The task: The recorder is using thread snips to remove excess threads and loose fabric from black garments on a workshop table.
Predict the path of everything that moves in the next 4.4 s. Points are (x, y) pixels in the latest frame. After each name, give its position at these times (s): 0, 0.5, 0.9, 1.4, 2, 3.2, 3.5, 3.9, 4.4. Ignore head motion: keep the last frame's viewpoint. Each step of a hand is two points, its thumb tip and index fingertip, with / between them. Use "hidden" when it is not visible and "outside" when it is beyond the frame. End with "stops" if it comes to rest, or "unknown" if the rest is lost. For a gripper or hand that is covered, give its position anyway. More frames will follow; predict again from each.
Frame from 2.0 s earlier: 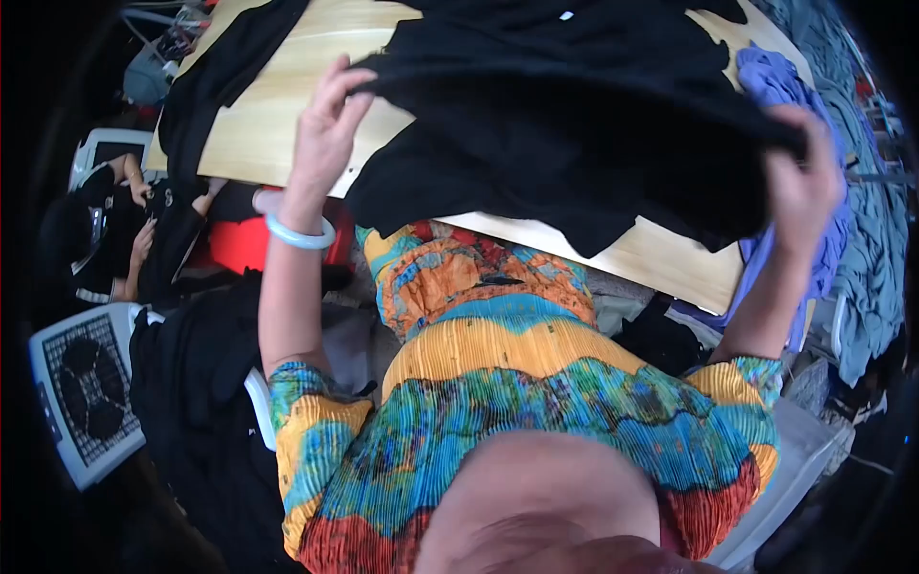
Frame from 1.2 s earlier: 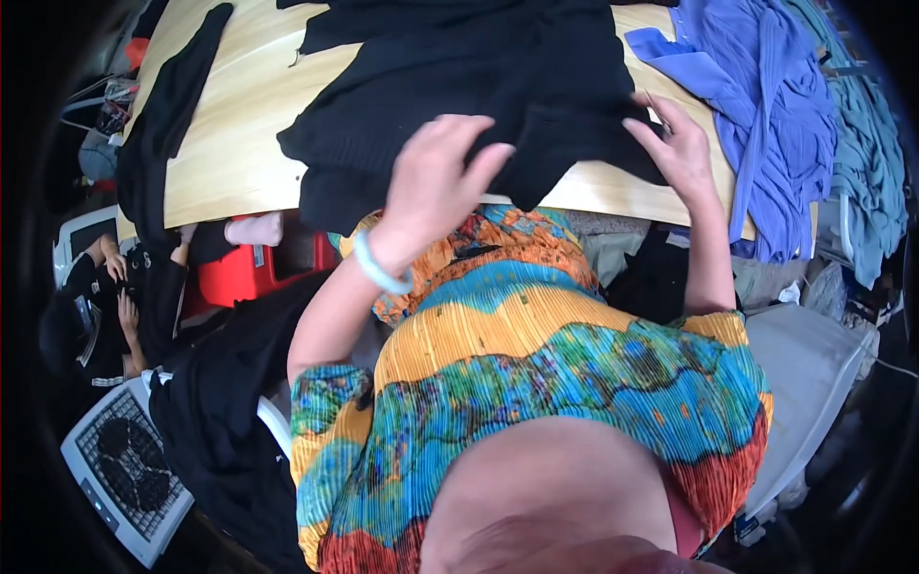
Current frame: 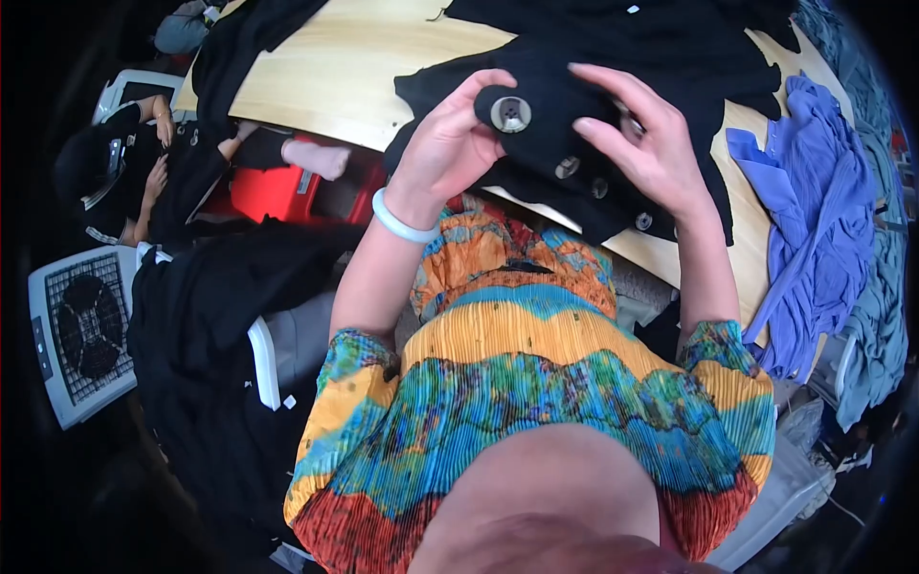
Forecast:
black buttoned cardigan: (574, 129) (535, 130) (531, 146) (567, 146) (578, 145) (561, 130) (559, 125) (545, 117) (549, 131)
metal thread snips: (629, 122) (585, 126) (583, 131) (573, 142) (580, 133) (625, 191) (578, 184) (591, 171) (568, 200)
left hand: (492, 99)/(509, 78) (458, 109)/(493, 108) (447, 128)/(471, 128) (489, 107)/(513, 120) (510, 114)/(536, 119) (490, 142)/(516, 114) (516, 138)/(531, 125) (474, 154)/(503, 116) (471, 170)/(484, 125)
right hand: (585, 125)/(583, 77) (534, 138)/(537, 101) (569, 151)/(587, 95) (584, 157)/(586, 126) (555, 150)/(564, 112) (584, 186)/(581, 136) (575, 171)/(560, 141) (555, 154)/(546, 137) (557, 220)/(561, 187)

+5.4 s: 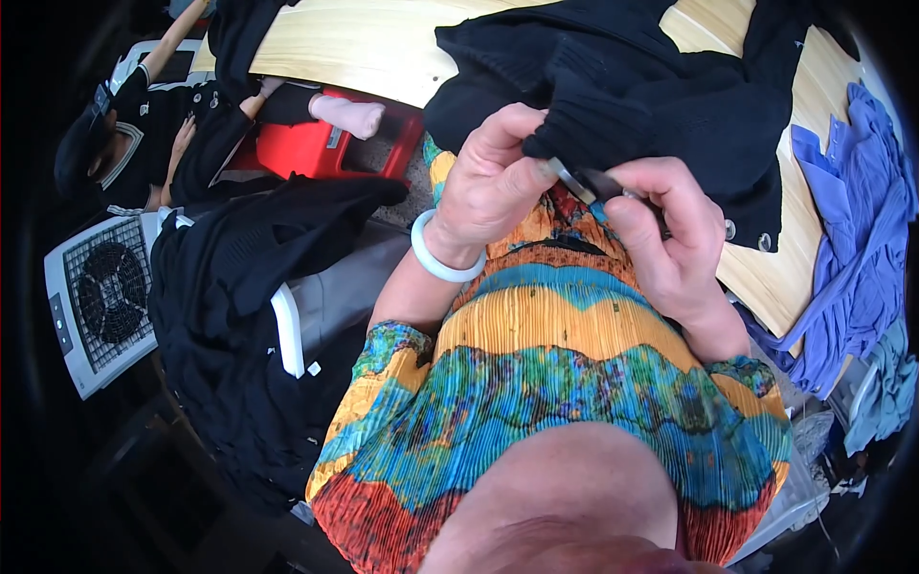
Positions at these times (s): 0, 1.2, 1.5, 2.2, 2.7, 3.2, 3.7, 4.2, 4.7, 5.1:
black buttoned cardigan: (610, 108) (625, 110) (609, 113) (647, 103) (621, 99) (629, 90) stops
metal thread snips: (610, 189) (599, 195) (734, 121) (759, 50) (726, 22) (694, 132) (688, 132) (689, 134) (683, 127) (682, 128)
left hand: (543, 166)/(556, 124) (522, 135)/(561, 93) (508, 145)/(576, 92) (594, 70)/(632, 52) (595, 67)/(620, 70) (615, 77)/(629, 81) (618, 79)/(622, 99) (609, 82)/(622, 100) (600, 77)/(614, 96) (586, 71)/(603, 91)
right hand: (606, 201)/(614, 178) (611, 168)/(585, 149) (674, 112)/(676, 90) (709, 49)/(688, 28) (711, 33)/(733, 10) (672, 150)/(699, 121) (673, 143)/(692, 122) (672, 144)/(689, 120) (666, 140)/(683, 116) (662, 142)/(678, 118)

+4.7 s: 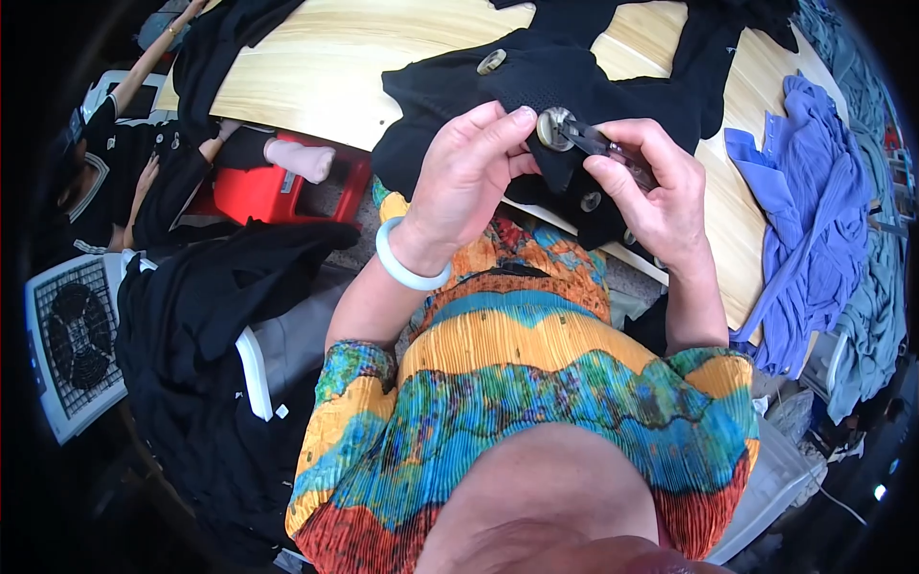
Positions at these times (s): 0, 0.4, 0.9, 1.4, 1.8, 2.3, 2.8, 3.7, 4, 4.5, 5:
metal thread snips: (603, 146) (602, 147) (601, 150) (624, 133) (573, 152) (676, 114) (589, 186) (580, 175) (577, 173) (617, 130) (653, 90)
left hand: (523, 111)/(536, 127) (511, 107)/(526, 124) (509, 103)/(533, 112) (511, 101)/(537, 100) (516, 127)/(526, 135) (495, 146)/(519, 130) (503, 157)/(525, 127) (501, 155)/(520, 127) (495, 153)/(514, 128) (487, 157)/(506, 124) (470, 139)/(494, 98)
right hand: (588, 161)/(602, 136) (585, 163)/(599, 139) (581, 161)/(594, 145) (588, 140)/(604, 90) (562, 145)/(553, 122) (636, 97)/(649, 77) (574, 202)/(584, 176) (555, 185)/(566, 162) (556, 179)/(564, 159) (634, 133)/(632, 114) (610, 85)/(612, 66)

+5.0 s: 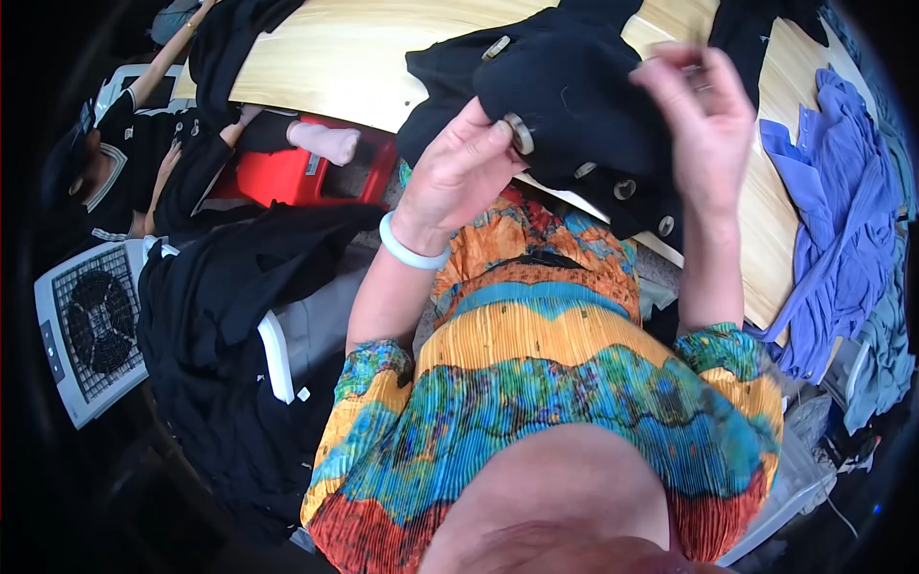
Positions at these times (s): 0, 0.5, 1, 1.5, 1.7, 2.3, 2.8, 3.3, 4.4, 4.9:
black buttoned cardigan: (574, 115) (579, 120) (573, 126) (610, 125) (604, 126) (582, 122) (593, 128) stops
metal thread snips: (696, 79) (656, 132) (717, 109) (774, 84) (760, 74) (671, 138) (720, 122) (663, 169) (658, 191) (652, 186)
left hand: (502, 122)/(527, 79) (494, 85)/(529, 55) (451, 64)/(508, 26) (538, 6)/(616, 26) (568, 61)/(617, 66) (562, 99)/(594, 90) (573, 124)/(594, 122) (575, 124)/(597, 124) (567, 156)/(592, 113) (568, 158)/(590, 126)
right hand: (651, 71)/(652, 51) (621, 154)/(628, 92) (658, 110)/(666, 74) (719, 75)/(717, 49) (710, 71)/(708, 51) (633, 129)/(628, 72) (695, 102)/(699, 82) (662, 144)/(649, 124) (640, 202)/(652, 170) (630, 196)/(645, 164)

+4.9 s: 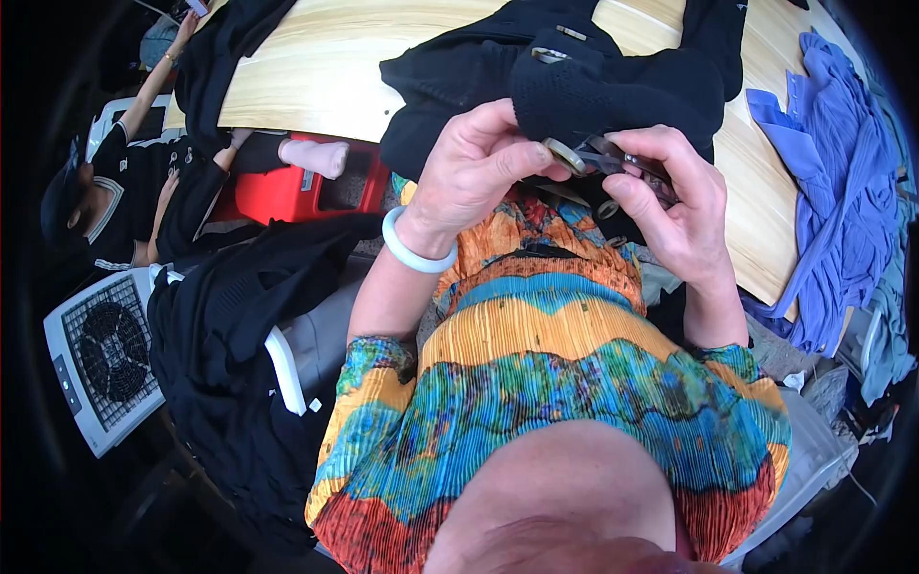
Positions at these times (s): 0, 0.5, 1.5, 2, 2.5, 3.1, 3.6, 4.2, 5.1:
black buttoned cardigan: (560, 115) (562, 114) (558, 115) (558, 127) (570, 119) (595, 105) (565, 91) (566, 100) (554, 100)
metal thread snips: (626, 166) (616, 164) (653, 127) (726, 89) (730, 77) (772, 34) (694, 38) (705, 82) (651, 107)
left hand: (536, 148)/(554, 114) (532, 140)/(550, 112) (510, 122)/(538, 96) (499, 106)/(530, 91) (508, 91)/(549, 62) (522, 21)/(575, 3) outside (567, 76)/(593, 93) (567, 90)/(570, 103)
right hand: (605, 180)/(616, 144) (592, 178)/(602, 148) (601, 132)/(621, 73) (683, 83)/(680, 60) (685, 66)/(682, 47) (722, 30)/(710, 25) (637, 41)/(646, 24) (643, 85)/(648, 52) (600, 118)/(612, 89)

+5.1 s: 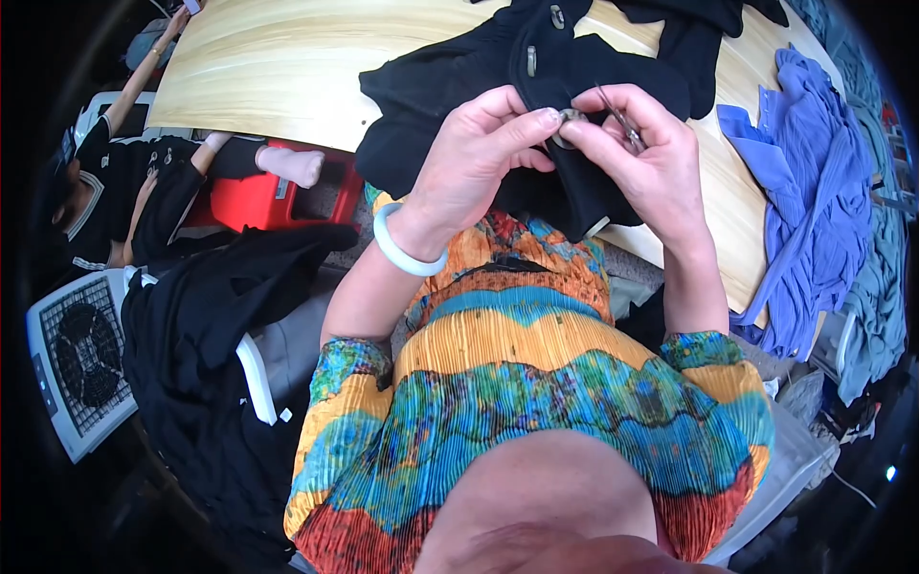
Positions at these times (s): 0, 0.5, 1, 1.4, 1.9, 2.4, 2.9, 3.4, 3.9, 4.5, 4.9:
metal thread snips: (623, 122) (617, 105) (595, 112) (601, 106) (588, 130) (624, 122) (647, 98) (616, 115) (665, 144) (612, 152) (628, 181)
left hand: (544, 104)/(547, 117) (540, 95)/(517, 79) (564, 129)/(567, 102) (553, 108)/(553, 99) (542, 98)/(548, 100) (526, 95)/(534, 97) (457, 148)/(466, 148) (589, 134)/(569, 146) (522, 131)/(548, 131) (515, 138)/(537, 135) (515, 142)/(539, 136)
right hand: (574, 132)/(587, 105) (575, 104)/(580, 99) (574, 122)/(579, 102) (576, 113)/(592, 82) (586, 142)/(597, 120) (600, 124)/(609, 108) (643, 109)/(644, 97) (612, 129)/(615, 118) (613, 155)/(629, 107) (599, 138)/(593, 118) (605, 171)/(591, 135)

